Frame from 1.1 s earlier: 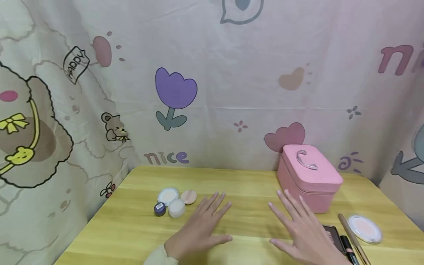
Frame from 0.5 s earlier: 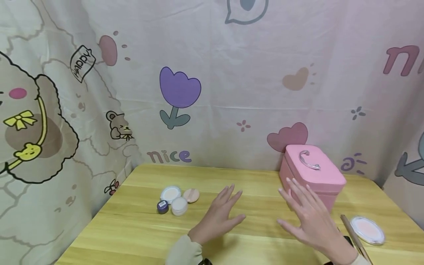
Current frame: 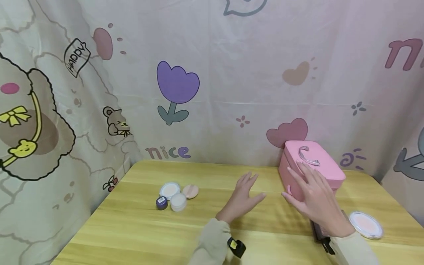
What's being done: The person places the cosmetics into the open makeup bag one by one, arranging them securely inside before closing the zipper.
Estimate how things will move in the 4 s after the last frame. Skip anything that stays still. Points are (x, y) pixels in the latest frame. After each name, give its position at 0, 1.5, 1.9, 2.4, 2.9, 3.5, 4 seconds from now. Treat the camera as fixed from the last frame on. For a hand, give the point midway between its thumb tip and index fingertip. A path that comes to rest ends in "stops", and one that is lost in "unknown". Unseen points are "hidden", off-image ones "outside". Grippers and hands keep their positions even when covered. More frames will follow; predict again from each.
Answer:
pink makeup bag: (311, 169) (309, 174) (310, 174) (307, 175) (299, 175) (289, 179) (281, 181)
left hand: (260, 186) (296, 181) (297, 180) (293, 181) (281, 180) (268, 182) (258, 184)
right hand: (284, 183) (331, 169) (330, 169) (326, 170) (316, 172) (304, 174) (296, 178)

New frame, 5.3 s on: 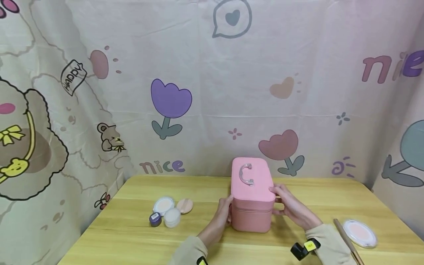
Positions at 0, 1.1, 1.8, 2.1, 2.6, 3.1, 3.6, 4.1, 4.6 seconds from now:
pink makeup bag: (252, 194) (246, 201) (245, 200) (246, 200) (246, 198) (247, 200) (247, 201) (249, 202) (252, 202)
left hand: (228, 202) (221, 211) (219, 212) (221, 213) (222, 213) stops
right hand: (267, 189) (262, 193) (225, 208) (227, 208) (229, 200) (243, 185) (261, 171) (276, 169) (293, 170)

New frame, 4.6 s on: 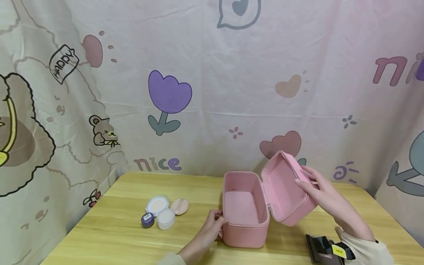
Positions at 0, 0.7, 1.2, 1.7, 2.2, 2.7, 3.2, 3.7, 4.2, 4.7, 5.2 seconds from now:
left hand: (222, 217) (221, 218) (221, 218) (221, 217) (221, 218) (206, 213) (181, 202) (153, 190) (154, 200) (155, 206) (153, 205)
right hand: (298, 175) (309, 184) (313, 189) unknown

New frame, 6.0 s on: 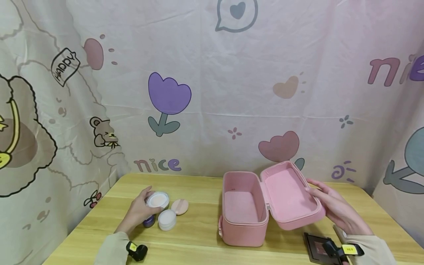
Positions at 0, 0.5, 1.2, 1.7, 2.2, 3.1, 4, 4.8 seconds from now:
round white and blue compact: (158, 201) (162, 195) (181, 199) (192, 199) (190, 202) (210, 215) (225, 215) (236, 209)
left hand: (152, 200) (156, 194) (178, 198) (188, 199) (187, 201) (206, 216) (222, 215) (234, 208)

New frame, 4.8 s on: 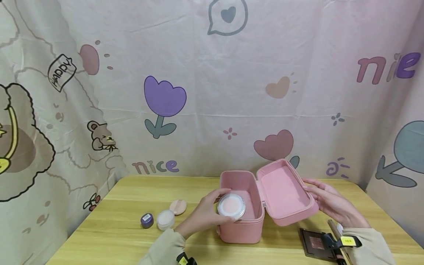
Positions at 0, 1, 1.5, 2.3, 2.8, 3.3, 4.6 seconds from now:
round white and blue compact: (231, 207) (247, 203) (248, 204) (244, 216) stops
left hand: (230, 206) (246, 206) (247, 206) (246, 190) (249, 197) (250, 204) (198, 176)

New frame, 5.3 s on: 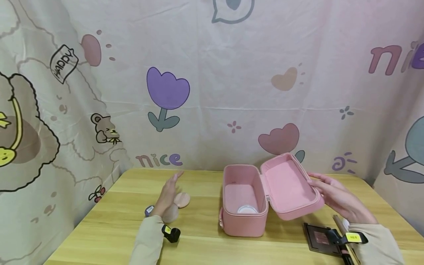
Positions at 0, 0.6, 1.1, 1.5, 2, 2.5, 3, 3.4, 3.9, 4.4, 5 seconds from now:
beige powder puff: (182, 199) (182, 199) (183, 198) (182, 193) (183, 185) (187, 182) (191, 180) (196, 180) (201, 179) (206, 180) (211, 186)
left hand: (174, 175) (177, 186) (180, 198) (177, 193) (179, 184) (182, 181) (186, 179) (191, 179) (196, 180) (201, 181) (208, 187)

